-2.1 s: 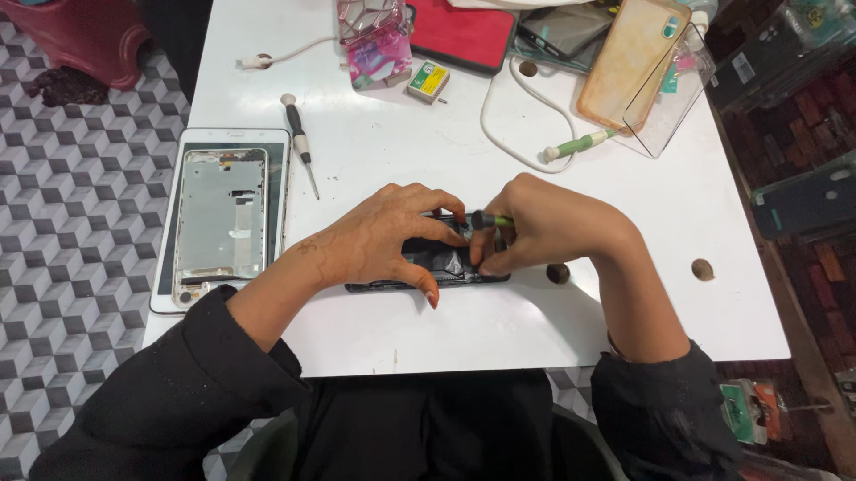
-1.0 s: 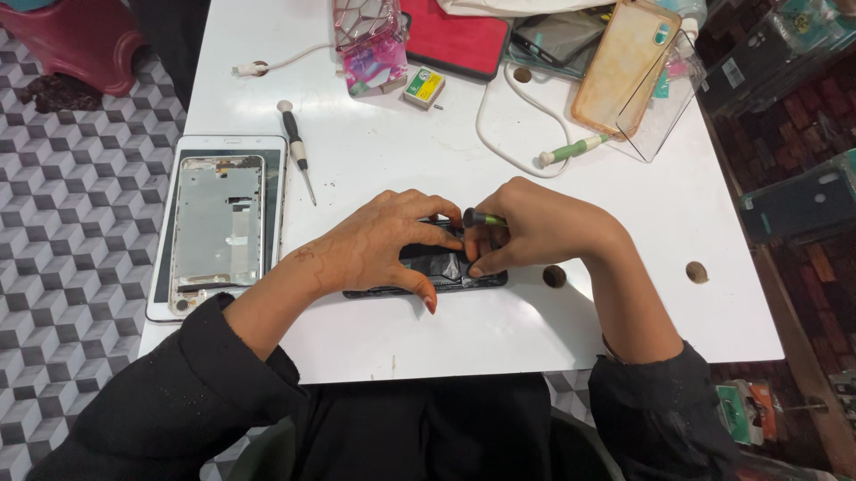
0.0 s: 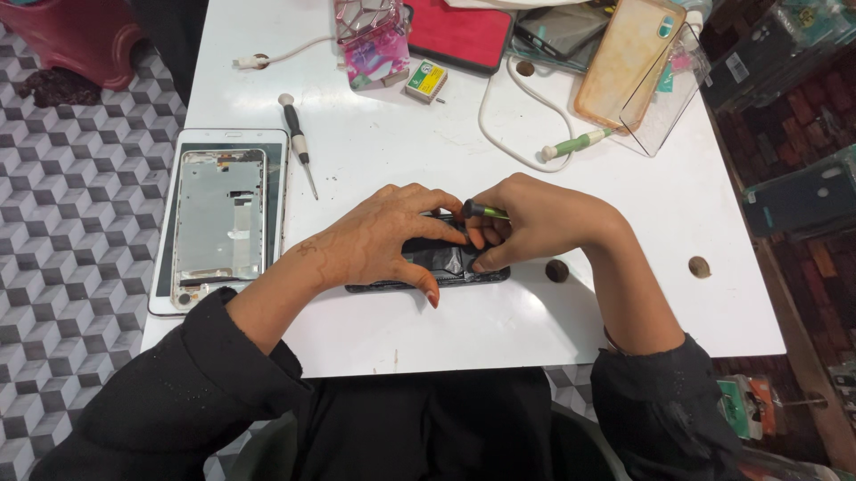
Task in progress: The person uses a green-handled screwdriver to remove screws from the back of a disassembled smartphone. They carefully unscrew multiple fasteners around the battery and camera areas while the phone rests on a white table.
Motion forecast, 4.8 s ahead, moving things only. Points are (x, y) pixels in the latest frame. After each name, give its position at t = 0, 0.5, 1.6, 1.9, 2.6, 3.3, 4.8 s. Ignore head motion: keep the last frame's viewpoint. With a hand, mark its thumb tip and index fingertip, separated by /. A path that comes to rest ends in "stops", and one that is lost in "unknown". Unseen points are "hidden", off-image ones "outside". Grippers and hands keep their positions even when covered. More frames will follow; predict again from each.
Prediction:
green and black screwdriver: (490, 212) (487, 212) (489, 209) (492, 213) (479, 261) (494, 218) (494, 210)
right hand: (481, 274)/(486, 249) (479, 280)/(492, 250) (480, 276)/(490, 248) (485, 282)/(503, 255) (472, 304)/(470, 280) (476, 243)/(469, 237) (490, 261)/(470, 225)

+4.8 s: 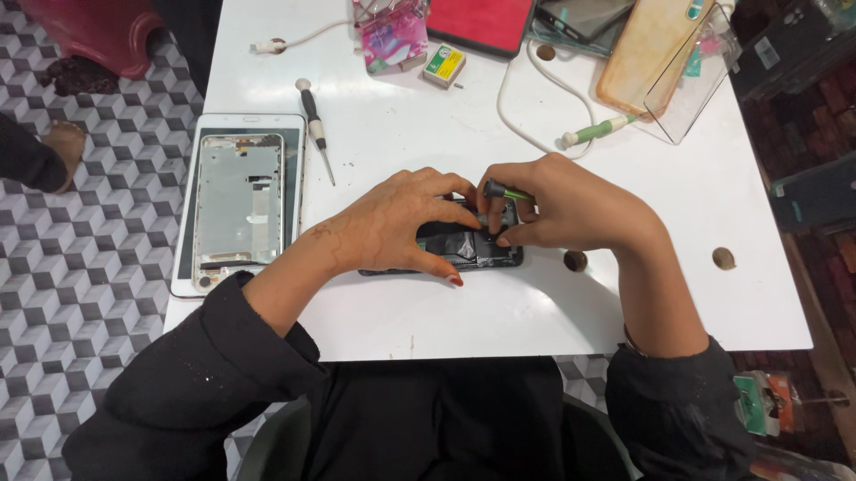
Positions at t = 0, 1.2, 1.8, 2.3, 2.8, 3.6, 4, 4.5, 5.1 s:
left hand: (455, 291)/(474, 234) (454, 290)/(472, 232) (454, 288)/(475, 232) (454, 289)/(471, 235) (453, 289)/(466, 234) (455, 291)/(472, 250) stops
right hand: (505, 246)/(485, 210) (505, 230)/(490, 211) (502, 242)/(488, 213) (500, 237)/(485, 208) (498, 263)/(480, 227) (491, 259)/(488, 221) (492, 259)/(488, 221) (494, 261)/(488, 225) (491, 259)/(495, 228)

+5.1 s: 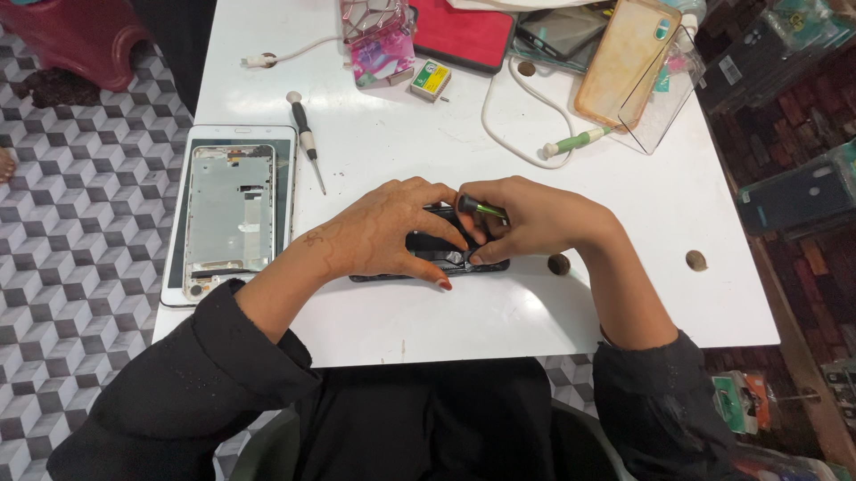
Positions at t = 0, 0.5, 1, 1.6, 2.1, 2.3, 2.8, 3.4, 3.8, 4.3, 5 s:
green and black screwdriver: (484, 210) (485, 212) (485, 194) (543, 226) (550, 224) (536, 234) (531, 240) (530, 247) (523, 248) (484, 238) (508, 246)
left hand: (441, 296)/(456, 253) (443, 293)/(457, 254) (446, 290)/(458, 253) (442, 289)/(457, 254) (445, 291)/(457, 255) (443, 293)/(455, 256) (443, 293)/(457, 255) (444, 293)/(458, 255) (445, 289)/(460, 252) (441, 293)/(455, 257) (320, 164)/(326, 166)
right hand: (478, 265)/(482, 235) (480, 263)/(479, 233) (486, 208)/(479, 208) (558, 211)/(595, 175) (575, 215)/(605, 175) (559, 232)/(582, 194) (549, 239)/(571, 206) (548, 246)/(566, 218) (540, 243)/(557, 217) (482, 257)/(501, 220) (523, 249)/(551, 226)

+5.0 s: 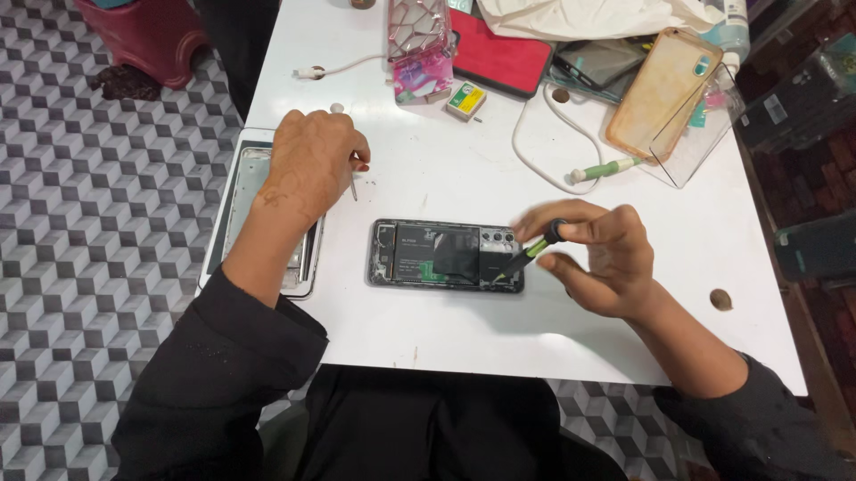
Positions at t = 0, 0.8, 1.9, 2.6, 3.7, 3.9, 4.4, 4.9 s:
left hand: (354, 159)/(360, 162) (348, 160)/(358, 171) (343, 161)/(364, 165) (353, 164)/(370, 168) (358, 168)/(380, 150) (377, 160)/(388, 154) (405, 171)/(391, 171) (401, 169)/(394, 173)
right hand: (545, 257)/(575, 236) (523, 271)/(552, 223) (502, 277)/(536, 229) (511, 268)/(538, 226) (523, 264)/(537, 223) (528, 253)/(556, 228) (541, 243)/(568, 231) (527, 264)/(570, 229)

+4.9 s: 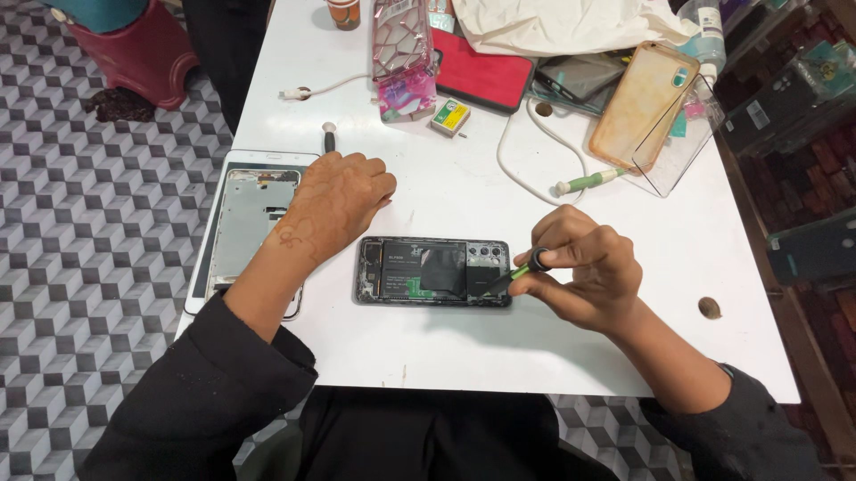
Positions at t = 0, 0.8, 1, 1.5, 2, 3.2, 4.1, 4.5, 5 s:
left hand: (387, 195)/(380, 199) (389, 193)/(386, 194) (381, 188)/(383, 192) (360, 179)/(378, 167) (328, 166)/(354, 143) (416, 234)/(432, 220) (422, 269)/(415, 268) stops
right hand: (509, 287)/(548, 252) (498, 295)/(518, 252) (503, 276)/(522, 248) (502, 319)/(538, 257) (511, 279)/(534, 255) (510, 280)/(521, 266) (498, 292)/(530, 264) (495, 302)/(540, 250) (500, 297)/(547, 239)

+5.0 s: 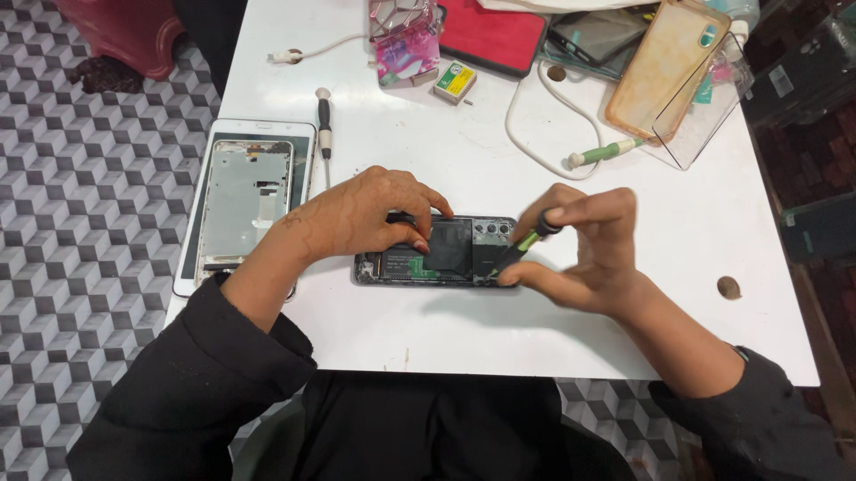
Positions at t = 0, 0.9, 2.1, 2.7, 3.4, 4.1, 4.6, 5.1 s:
green and black screwdriver: (526, 243) (633, 135) (510, 205) (490, 283) (475, 264) (457, 204) (422, 232) (421, 226)
disassembled black smartphone: (436, 251) (437, 250) (449, 258) stops
left hand: (424, 248)/(417, 248) (376, 137)/(377, 131) (437, 194)/(433, 188) (446, 268)/(441, 254) (440, 269)/(435, 251) (412, 247)/(417, 218) (358, 145)/(378, 118) (398, 186)/(403, 171)
right hand: (507, 277)/(559, 215) (655, 116)/(633, 115) (475, 276)/(493, 161) (481, 262)/(463, 259) (476, 255)/(445, 237) (460, 209)/(445, 189) (427, 238)/(409, 217) (415, 238)/(406, 218)

